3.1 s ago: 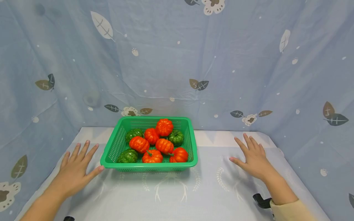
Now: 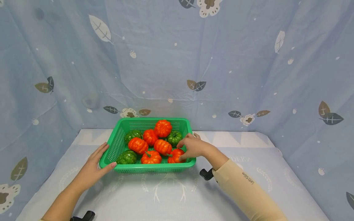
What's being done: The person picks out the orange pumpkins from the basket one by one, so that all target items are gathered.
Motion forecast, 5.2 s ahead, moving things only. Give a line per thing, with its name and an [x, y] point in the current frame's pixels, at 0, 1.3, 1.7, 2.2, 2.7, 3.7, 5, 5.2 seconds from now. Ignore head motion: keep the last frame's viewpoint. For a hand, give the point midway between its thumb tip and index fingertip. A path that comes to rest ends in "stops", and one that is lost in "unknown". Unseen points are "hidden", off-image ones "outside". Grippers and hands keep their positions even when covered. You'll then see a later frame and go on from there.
small orange pumpkin: [176, 157] [198, 144] [209, 144] [211, 141] [210, 141] [209, 140] stops
right hand: [175, 155] [199, 143] [209, 144] [212, 142] [212, 141] [211, 140] [202, 132] [192, 132]

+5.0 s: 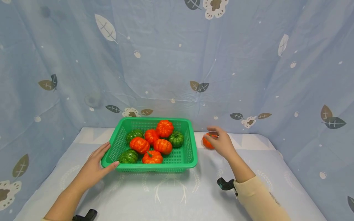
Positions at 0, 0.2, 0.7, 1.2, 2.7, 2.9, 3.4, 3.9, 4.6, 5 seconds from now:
small orange pumpkin: [163, 147] [163, 147] [163, 147] [163, 147] [167, 140] [173, 137] [199, 134] [224, 135] [232, 139] [229, 140]
right hand: [204, 133] [194, 133] [172, 137] [163, 142] [167, 138] [173, 136] [200, 135] [226, 135] [232, 140] [229, 141]

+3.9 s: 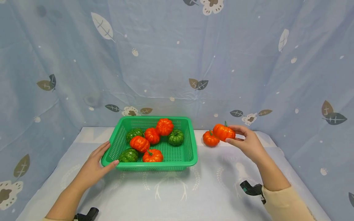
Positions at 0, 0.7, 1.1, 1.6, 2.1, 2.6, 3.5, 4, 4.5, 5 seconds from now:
small orange pumpkin: [224, 133] [232, 137] [229, 138] [229, 139] stops
right hand: [226, 133] [232, 137] [230, 138] [229, 139] [230, 139] [230, 139] [216, 127] [189, 122] [170, 122] [166, 122]

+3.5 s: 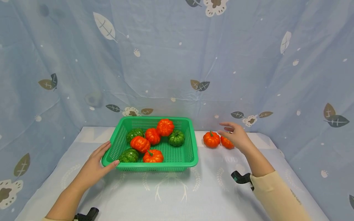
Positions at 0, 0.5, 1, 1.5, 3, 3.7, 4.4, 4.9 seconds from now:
small orange pumpkin: [165, 128] [165, 128] [165, 128] [165, 128] [168, 122] [184, 125] [225, 131] [244, 137]
right hand: [217, 128] [190, 122] [171, 123] [166, 122] [168, 118] [186, 121] [227, 129] [247, 136]

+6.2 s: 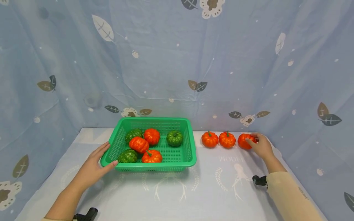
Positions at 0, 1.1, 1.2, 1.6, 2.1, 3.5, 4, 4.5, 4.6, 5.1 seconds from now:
right hand: [247, 137] [246, 144] [246, 143] [245, 143] [246, 143] [247, 134] [226, 133] [190, 135] [183, 137] [162, 143]

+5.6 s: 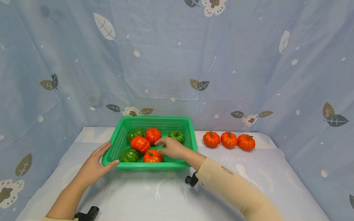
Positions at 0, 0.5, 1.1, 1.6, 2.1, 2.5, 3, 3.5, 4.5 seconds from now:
small orange pumpkin: [153, 157] [153, 156] [153, 156] [160, 151] [175, 141] [191, 140] [207, 142] [215, 148] [216, 155]
right hand: [153, 149] [152, 150] [151, 152] [158, 144] [175, 136] [193, 135] [210, 137] [218, 143] [218, 150]

